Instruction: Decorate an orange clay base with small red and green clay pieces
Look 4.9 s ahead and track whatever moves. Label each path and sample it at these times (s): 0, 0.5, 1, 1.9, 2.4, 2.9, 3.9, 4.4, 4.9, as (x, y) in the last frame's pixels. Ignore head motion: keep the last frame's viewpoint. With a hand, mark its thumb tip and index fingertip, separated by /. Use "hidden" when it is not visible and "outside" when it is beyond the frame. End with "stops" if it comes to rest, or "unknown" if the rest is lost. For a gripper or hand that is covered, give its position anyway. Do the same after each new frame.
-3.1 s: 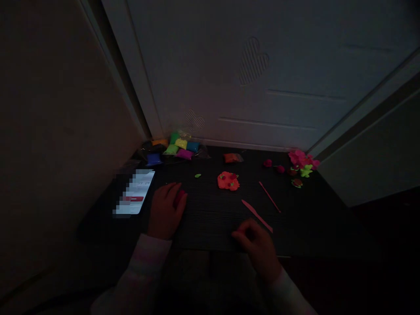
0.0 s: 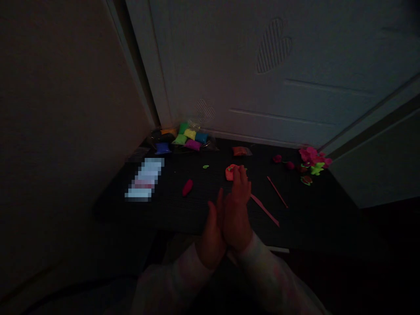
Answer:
small red clay piece: hidden (215, 215) (225, 210) hidden hidden hidden hidden (228, 206) (226, 204)
left hand: (210, 201)/(226, 189) (207, 195)/(229, 191) (195, 187)/(212, 186) (190, 199)/(196, 197) (182, 197)/(187, 192) (188, 205)/(194, 200) (188, 199)/(194, 197) stops
right hand: (218, 201)/(223, 173) (243, 192)/(235, 181) (226, 213)/(224, 211) (227, 223)/(223, 210) unknown

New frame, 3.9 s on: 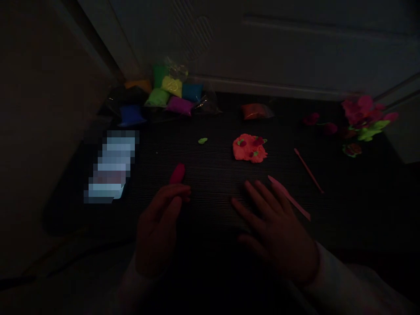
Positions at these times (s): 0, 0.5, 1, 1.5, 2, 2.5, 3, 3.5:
small red clay piece: hidden (237, 194) (234, 192) (229, 198) (224, 204) stops
right hand: (238, 235)/(230, 203) (236, 230)/(230, 199) (235, 231)/(229, 198) (234, 234)/(226, 200) (235, 230)/(226, 199) (233, 234)/(225, 199) (232, 230)/(225, 196) (235, 225)/(226, 196)

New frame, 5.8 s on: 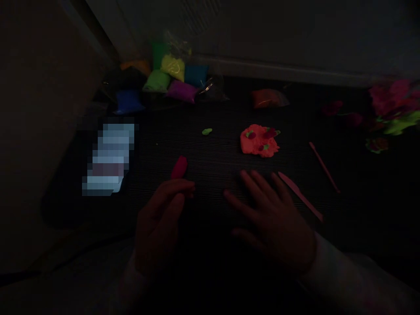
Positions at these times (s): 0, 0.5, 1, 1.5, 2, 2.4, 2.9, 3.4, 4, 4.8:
small red clay piece: (227, 192) hidden hidden hidden hidden (218, 195) (218, 194) (215, 193) (213, 192) (224, 183)
right hand: (235, 224)/(228, 190) (232, 226)/(227, 189) (232, 226)/(227, 189) (231, 226)/(226, 190) (228, 224)/(224, 188) (223, 226)/(219, 189) (219, 225)/(216, 189) (218, 222)/(216, 186) (216, 223)/(215, 186) (217, 216)/(217, 184)

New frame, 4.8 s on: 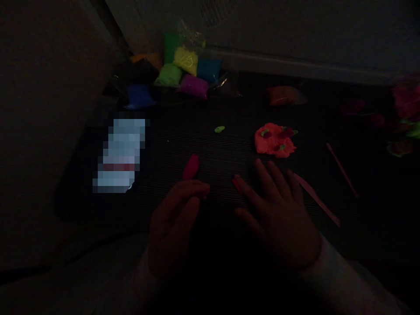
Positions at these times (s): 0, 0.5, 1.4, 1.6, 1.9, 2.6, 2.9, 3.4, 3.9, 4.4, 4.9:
small red clay piece: (236, 184) (233, 185) (228, 189) (230, 185) (235, 187) (254, 190) (250, 196) stops
left hand: (194, 198)/(207, 189) (195, 197)/(208, 190) (196, 189)/(202, 185) (195, 188)/(200, 182) (194, 187)/(200, 181) (193, 187)/(198, 181) (194, 188)/(200, 183) (193, 187)/(198, 181) (194, 202)/(196, 185) (190, 206)/(188, 217) (182, 208)/(179, 217)
right hand: (228, 217)/(228, 184) (225, 221)/(223, 188) (229, 201)/(237, 187) (226, 195)/(230, 188) (243, 190)/(241, 189) (260, 193)/(257, 191) (255, 198)/(254, 194) (251, 197)/(251, 191) stops

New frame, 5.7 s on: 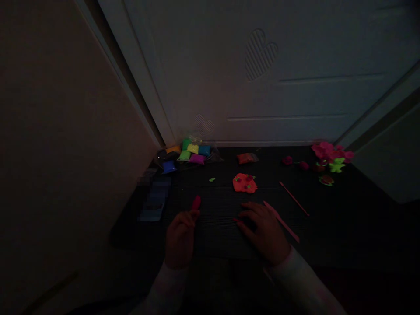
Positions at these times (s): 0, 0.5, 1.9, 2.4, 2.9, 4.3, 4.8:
left hand: (192, 221)/(190, 228) (193, 220)/(188, 224) (154, 187)/(154, 185) (185, 207)/(186, 212) (237, 231)/(228, 233) (223, 220)/(219, 221) (223, 221)/(219, 221)
right hand: (239, 222)/(238, 217) (239, 222)/(239, 217) (239, 222)/(238, 217) (239, 222)/(239, 217) (240, 224)/(240, 217) (247, 250)/(236, 219) (246, 246)/(237, 217)

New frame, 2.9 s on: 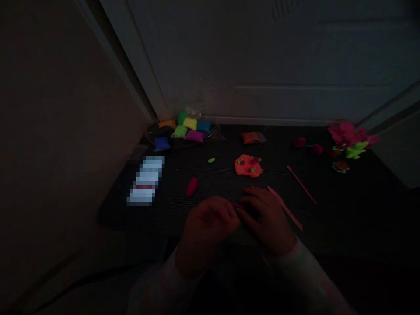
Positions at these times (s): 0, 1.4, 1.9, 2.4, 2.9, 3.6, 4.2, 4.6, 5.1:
small red clay piece: (238, 206) hidden (236, 209) (239, 209) (239, 206) hidden hidden hidden (231, 211)
pink plastic clay knife: (286, 208) (286, 208) (286, 208) (286, 208) (286, 208) (286, 208) (286, 208) (286, 208) (278, 207)
left hand: (238, 222)/(228, 225) (221, 206)/(216, 207) (221, 207)/(216, 207) (221, 207)/(217, 207) (221, 207)/(217, 208) (221, 207)/(217, 208) (221, 207)/(218, 209) (221, 206)/(217, 208) (224, 211)/(233, 201)
right hand: (239, 210)/(239, 203) (244, 235)/(235, 204) (244, 232)/(236, 202) (243, 232)/(236, 202) (242, 228)/(236, 201) (241, 227)/(237, 200) (241, 225)/(238, 198) (243, 224)/(237, 198) (283, 216)/(270, 203)

